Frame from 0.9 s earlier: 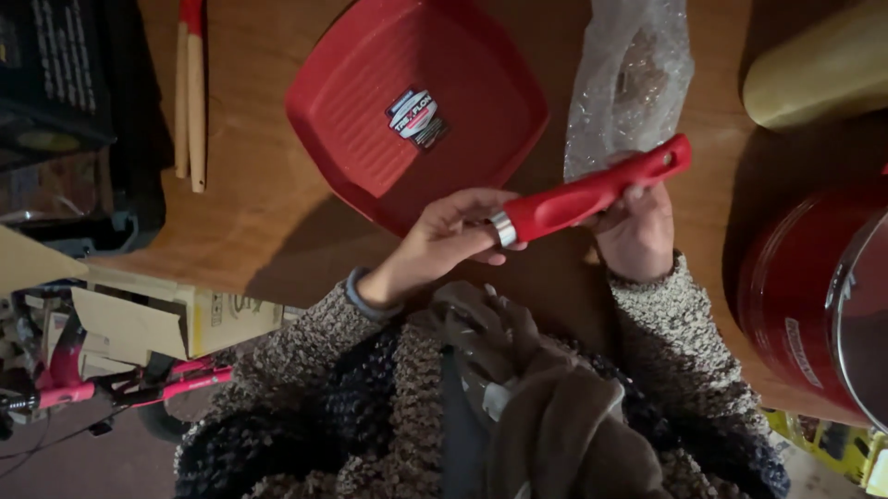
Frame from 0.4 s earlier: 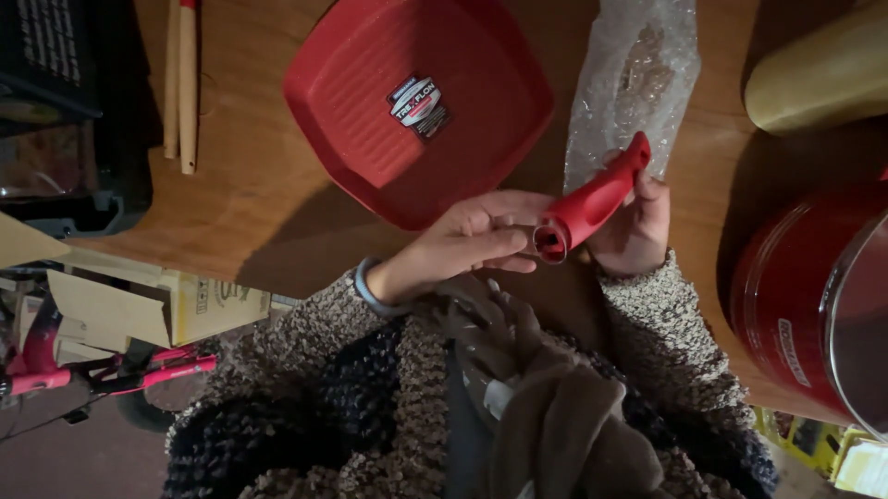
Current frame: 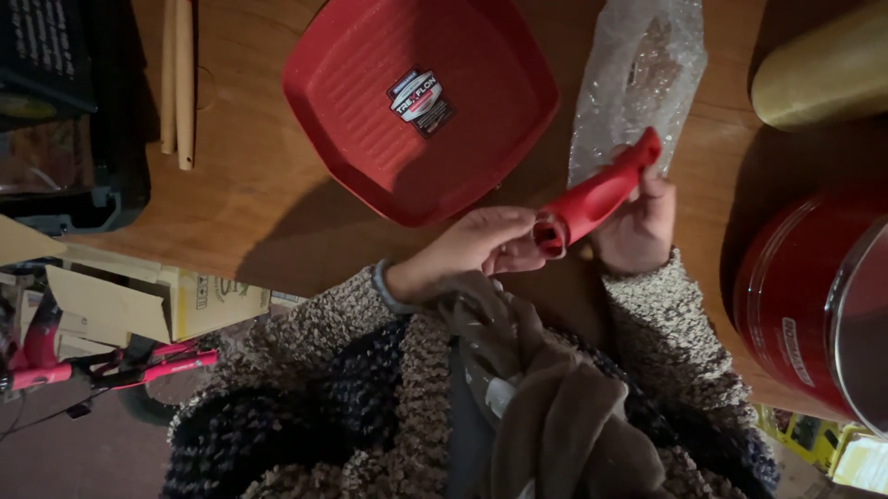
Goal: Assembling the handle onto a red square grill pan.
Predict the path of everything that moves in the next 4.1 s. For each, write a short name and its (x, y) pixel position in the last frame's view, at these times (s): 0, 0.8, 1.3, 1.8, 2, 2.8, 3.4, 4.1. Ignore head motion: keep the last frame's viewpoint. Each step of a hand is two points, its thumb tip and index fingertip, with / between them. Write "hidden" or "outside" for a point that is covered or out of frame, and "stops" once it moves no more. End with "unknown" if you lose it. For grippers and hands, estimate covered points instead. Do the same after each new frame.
red pan handle with metal collar: (597, 197) (636, 206) (592, 219) (582, 218) (580, 219) (576, 222) (577, 223) (595, 224)
red square grill pan: (419, 98) (432, 94) (436, 87) (440, 88) (437, 90) (435, 91) (436, 93) (442, 103)
left hand: (522, 215)/(544, 233) (477, 226)/(482, 200) (477, 198)/(482, 176) (483, 195)/(487, 171) (484, 195)/(487, 172) (485, 195)/(485, 173) (487, 196)/(484, 175) (492, 207)/(498, 186)
right hand: (652, 171)/(619, 158) (671, 218)/(669, 196) (609, 231)/(620, 227) (597, 229)/(611, 225) (595, 229)/(608, 231) (593, 232)/(604, 234) (597, 234)/(608, 236) (614, 241)/(620, 229)

